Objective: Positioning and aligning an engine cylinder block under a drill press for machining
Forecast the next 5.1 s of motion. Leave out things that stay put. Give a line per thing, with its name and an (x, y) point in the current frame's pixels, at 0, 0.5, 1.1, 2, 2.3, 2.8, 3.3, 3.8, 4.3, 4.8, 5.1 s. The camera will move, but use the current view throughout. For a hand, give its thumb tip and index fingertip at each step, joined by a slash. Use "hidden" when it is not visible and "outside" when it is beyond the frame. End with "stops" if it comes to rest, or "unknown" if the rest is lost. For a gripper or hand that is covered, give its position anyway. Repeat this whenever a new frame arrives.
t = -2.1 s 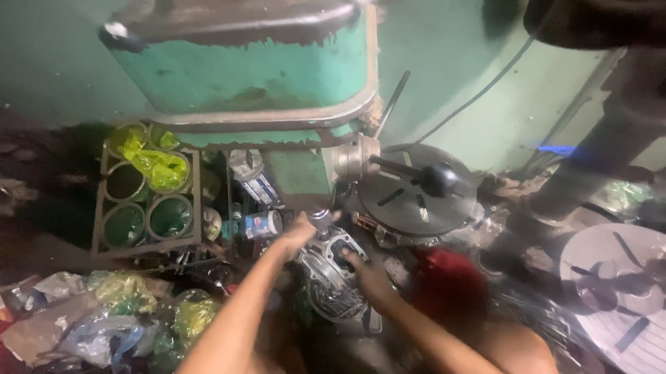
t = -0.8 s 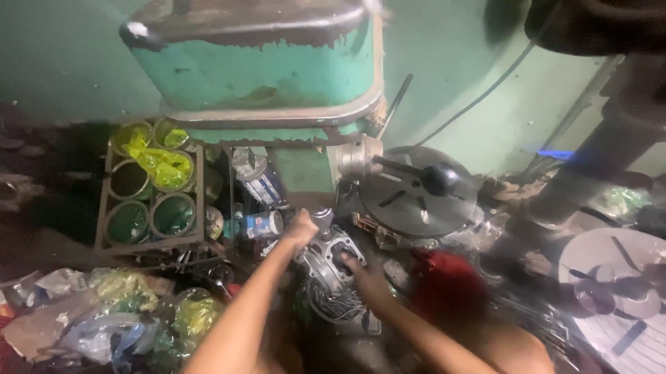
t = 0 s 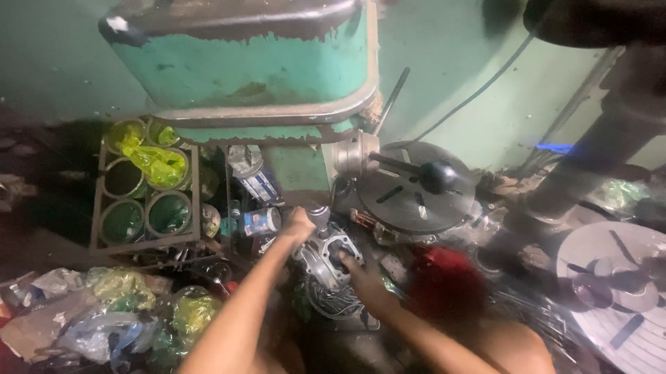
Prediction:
left hand: (316, 227)/(316, 227) (333, 219)/(317, 222) (336, 213)/(336, 220) (342, 213)/(330, 229) (343, 213)/(330, 224) (341, 214)/(332, 229) (341, 214)/(330, 230) (330, 223)/(323, 222) (339, 214)/(325, 232) (322, 221)/(318, 223) (319, 226)/(319, 224)
right hand: (343, 253)/(359, 240) (345, 251)/(357, 241) (344, 250)/(358, 239) (342, 250)/(358, 240) (343, 251)/(361, 240) (343, 251)/(357, 244) (344, 252)/(354, 239) (343, 252)/(342, 251) (340, 253)/(349, 241) (336, 253)/(345, 236) (339, 254)/(349, 235)

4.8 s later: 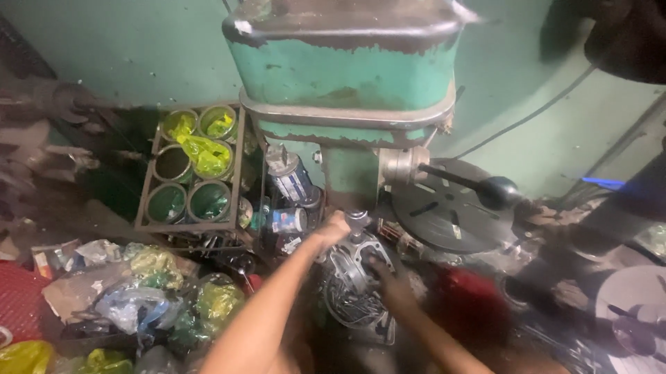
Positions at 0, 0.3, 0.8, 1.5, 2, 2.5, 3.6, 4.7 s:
right hand: (369, 259)/(377, 245) (372, 260)/(381, 244) (372, 262)/(379, 246) (371, 261)/(377, 248) (374, 263)/(375, 256) (378, 260)/(383, 250) (378, 261)/(381, 247) (377, 266)/(382, 259)

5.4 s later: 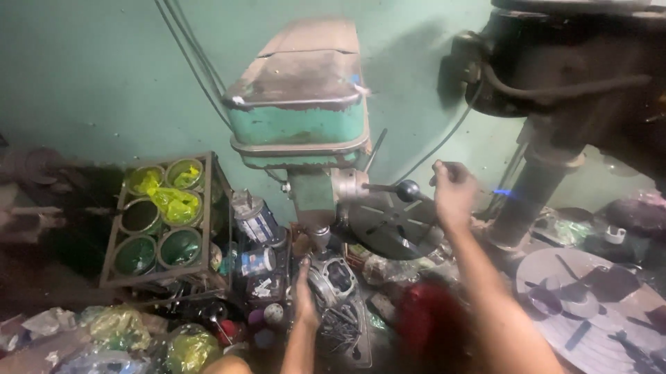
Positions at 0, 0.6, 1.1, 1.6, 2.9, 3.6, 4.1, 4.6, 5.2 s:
steel combination wrench: (428, 231) hidden hidden (280, 305) hidden hidden hidden hidden hidden
left hand: (306, 261)/(301, 269) (299, 264)/(304, 264) (304, 263)/(311, 268) (305, 263)/(309, 266) (309, 272)/(310, 272) (317, 274)/(318, 276) (310, 266)/(303, 268) (312, 265)/(309, 270) (312, 265)/(318, 268)
right hand: (437, 165)/(434, 171) (408, 258)/(395, 259) (300, 308)/(300, 299) (264, 293)/(277, 278) (358, 247)/(354, 265) (354, 290)/(351, 296) (341, 285)/(336, 304) (340, 291)/(361, 315) (340, 293)/(364, 313)

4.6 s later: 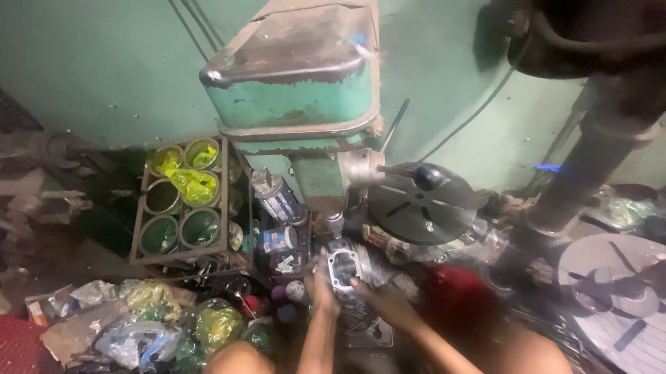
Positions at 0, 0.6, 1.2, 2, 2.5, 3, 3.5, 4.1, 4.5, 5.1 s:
steel combination wrench: hidden hidden hidden (393, 246) (384, 254) (314, 290) (318, 291) (322, 291) (324, 291) (351, 270)
left hand: (324, 253)/(321, 256) (324, 252)/(332, 255) (323, 252)/(317, 255) (322, 250)/(318, 257) (322, 252)/(317, 257) (322, 256)/(321, 260) (298, 286)/(306, 281) (318, 262)/(335, 251) (312, 259)/(333, 242) (321, 251)/(318, 258)
right hand: (352, 282)/(375, 307) (353, 284)/(378, 304) (353, 285)/(378, 303) (441, 233)/(403, 241) (372, 262)/(366, 251) (295, 294)/(306, 290) (299, 293)/(310, 290) (301, 296)/(304, 283) (303, 294)/(303, 280) (373, 260)/(387, 239)

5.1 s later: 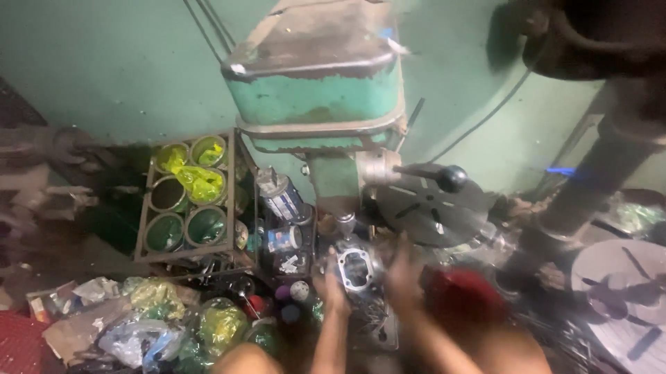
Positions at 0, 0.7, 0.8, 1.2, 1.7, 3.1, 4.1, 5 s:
steel combination wrench: (364, 272) (386, 253) (385, 249) (378, 237) (369, 211) hidden hidden hidden
left hand: (333, 252)/(329, 259) (332, 250)/(329, 255) (331, 251)/(329, 256) (331, 251)/(330, 258) (331, 249)/(329, 255) (359, 225)/(358, 229) (347, 227)/(352, 225) (352, 227)/(357, 230)
right hand: (386, 263)/(399, 241) (389, 255)/(406, 235) (389, 241)/(404, 231) (384, 241)/(409, 210) (393, 184)/(382, 198) (369, 261)/(359, 268) (369, 258)/(361, 258) (372, 254)/(362, 259)

